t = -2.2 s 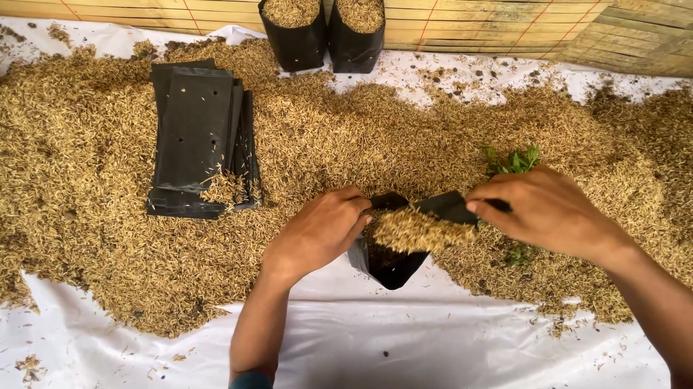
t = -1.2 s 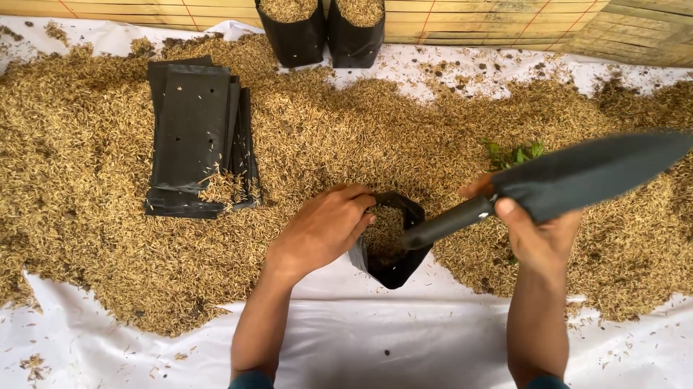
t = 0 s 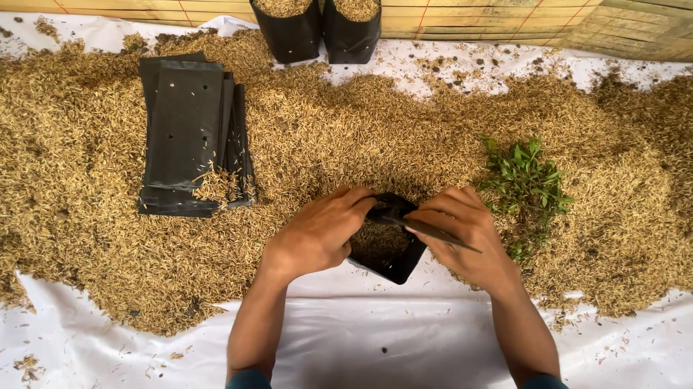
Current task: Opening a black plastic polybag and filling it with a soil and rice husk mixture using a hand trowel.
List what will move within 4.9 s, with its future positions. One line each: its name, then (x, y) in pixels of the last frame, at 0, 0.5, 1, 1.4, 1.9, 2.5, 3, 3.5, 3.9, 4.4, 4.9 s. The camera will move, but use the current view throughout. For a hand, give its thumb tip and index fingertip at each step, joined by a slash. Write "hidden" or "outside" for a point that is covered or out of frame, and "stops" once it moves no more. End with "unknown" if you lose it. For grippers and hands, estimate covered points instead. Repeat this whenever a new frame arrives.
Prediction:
black hand trowel: (420, 227) (422, 241) (418, 226) (421, 232) (411, 250) (412, 280) (415, 262) (424, 226) (422, 225) (411, 236) (416, 233)
left hand: (342, 243)/(368, 204) (354, 227)/(366, 199) (361, 217)/(370, 197) (371, 215)/(380, 199) (365, 209)/(375, 191) (367, 206)/(376, 195) (360, 219)/(356, 162) (329, 199)/(347, 157) (329, 200)/(349, 170) (340, 194)/(357, 190) (341, 199)/(354, 197)
right hand: (407, 227)/(408, 224) (415, 241)/(421, 239) (414, 224)/(411, 220) (409, 227)/(403, 220) (401, 248)/(392, 237) (405, 281)/(392, 266) (414, 260)/(407, 257) (420, 232)/(419, 225) (419, 227)/(416, 223) (408, 229)/(400, 225) (417, 234)/(410, 228)

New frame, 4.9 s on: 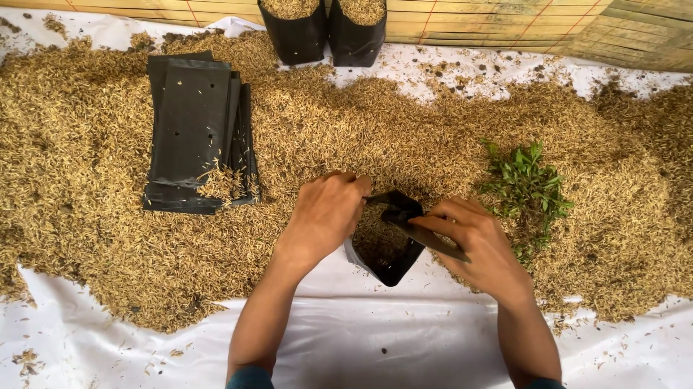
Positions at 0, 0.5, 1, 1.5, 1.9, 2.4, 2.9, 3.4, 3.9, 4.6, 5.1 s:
black hand trowel: (420, 233) (408, 247) (405, 250) (409, 266) (423, 282) (439, 282) (433, 259) (409, 261) (486, 75) (458, 106) (482, 86)
left hand: (346, 198)/(359, 196) (348, 193)/(355, 194) (351, 193)/(354, 195) (356, 204)/(362, 200) (354, 234)/(362, 222) (353, 249)/(370, 225) (369, 225)/(377, 210) (366, 227)/(372, 194) (366, 229)/(368, 194) (366, 232)/(370, 192) (363, 227)/(369, 195)
right hand: (421, 235)/(414, 228) (404, 242)/(396, 234) (398, 246)/(391, 234) (403, 267)/(394, 252) (420, 285)/(412, 270) (435, 288)/(426, 270) (429, 261)/(418, 245) (395, 257)/(398, 243) (504, 116)/(505, 94) (485, 113)/(472, 105) (530, 86)/(514, 67)

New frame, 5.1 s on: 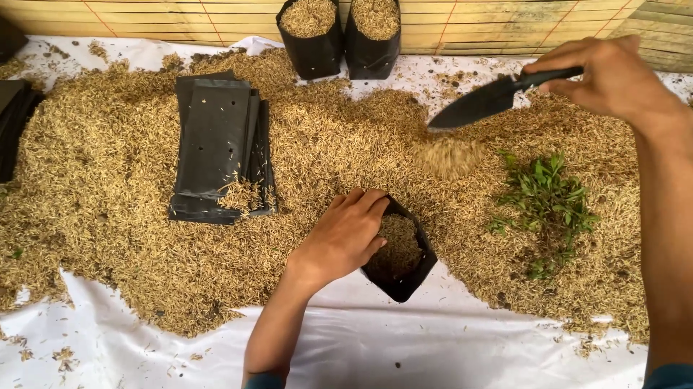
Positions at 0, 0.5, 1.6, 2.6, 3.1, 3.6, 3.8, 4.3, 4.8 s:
black hand trowel: (498, 95) (451, 95) (476, 120) (481, 189) (463, 232) (545, 116) (509, 133) (476, 139) (494, 144)
left hand: (375, 239)/(381, 207) (375, 240)/(382, 204) (369, 237)/(380, 198) (364, 230)/(360, 235) (364, 230)/(358, 236) (366, 231)/(358, 237) (367, 232)/(359, 235) (367, 233)/(361, 234) (366, 234)/(367, 228)
right hand: (549, 94)/(531, 75) (475, 114)/(470, 106) (511, 125)/(502, 108) (519, 187)/(510, 174) (499, 232)/(511, 203) (591, 115)/(601, 104) (537, 133)/(543, 126) (497, 142)/(501, 132) (531, 147)/(529, 138)

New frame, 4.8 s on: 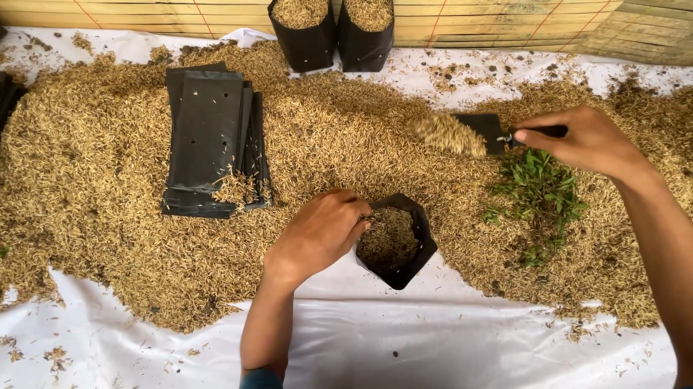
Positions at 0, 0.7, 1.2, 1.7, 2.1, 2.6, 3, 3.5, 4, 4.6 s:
black hand trowel: (487, 133) (483, 212) (489, 137) (508, 184) (454, 228) (445, 230) (446, 251) (462, 250) (442, 243) (434, 266)
left hand: (361, 224)/(362, 218) (363, 221)/(358, 222) (367, 216)/(360, 219) (367, 218)/(369, 210) (368, 220)/(370, 210) (373, 219)/(374, 212) (376, 218)/(376, 210) (379, 213)/(384, 210) (357, 201)/(378, 185) (351, 196)/(376, 180)
right hand: (524, 136)/(522, 127) (510, 207)/(523, 193) (482, 189)/(480, 139) (496, 199)/(478, 201) (450, 223)/(442, 232) (439, 224)/(436, 223) (436, 246)/(435, 248) (455, 242)/(455, 244) (435, 242)/(433, 235) (430, 266)/(416, 258)

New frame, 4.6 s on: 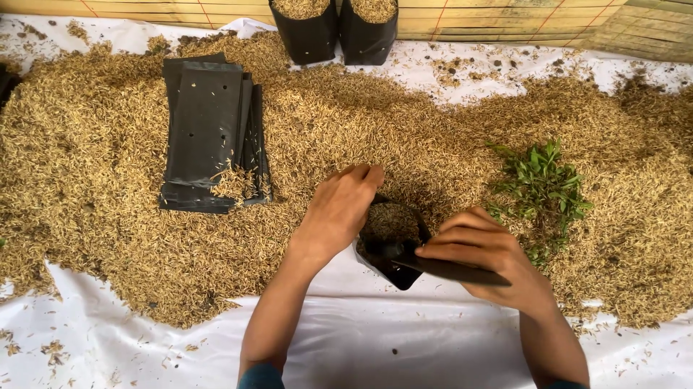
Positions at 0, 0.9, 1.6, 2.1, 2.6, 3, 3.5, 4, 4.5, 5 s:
black hand trowel: (435, 266) (438, 258) (447, 265) (447, 243) (442, 244) (428, 250) (425, 258) (432, 274) (422, 259) (434, 257)
left hand: (351, 194)/(377, 177) (371, 206)/(390, 199) (382, 214)/(407, 203) (363, 196)/(383, 205) (354, 186)/(371, 186) (356, 196)/(374, 186) (362, 197)/(380, 181) (377, 192)/(392, 181) (370, 189)/(381, 184) (369, 186)/(382, 179)
right hand: (431, 266)/(417, 257) (434, 259)/(423, 243) (453, 269)/(436, 255) (444, 251)/(440, 229) (438, 247)/(436, 229) (424, 252)/(418, 236) (422, 262)/(410, 243) (421, 274)/(416, 267) (416, 259)/(407, 249) (428, 254)/(421, 243)

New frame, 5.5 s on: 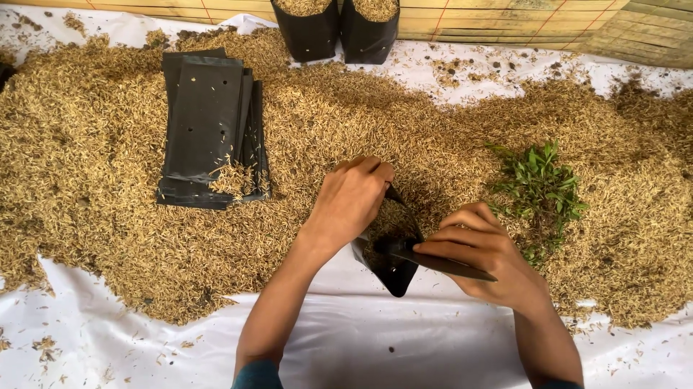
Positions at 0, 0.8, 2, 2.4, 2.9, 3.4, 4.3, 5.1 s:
black hand trowel: (431, 260) (436, 237) (450, 239) (442, 223) (528, 155) (480, 88) (483, 92) (439, 222)
left hand: (372, 181)/(386, 175) (380, 187)/(391, 180) (371, 189)/(376, 191) (376, 190)/(383, 188) (371, 189)/(376, 190) (378, 191)/(381, 186) (365, 211)/(357, 194) (358, 199)/(351, 210)
right hand: (424, 262)/(419, 255) (427, 239)/(422, 228) (444, 244)/(440, 228) (414, 225)/(418, 211) (492, 159)/(462, 170) (503, 100)/(497, 89) (504, 89)/(508, 90) (465, 214)/(476, 217)

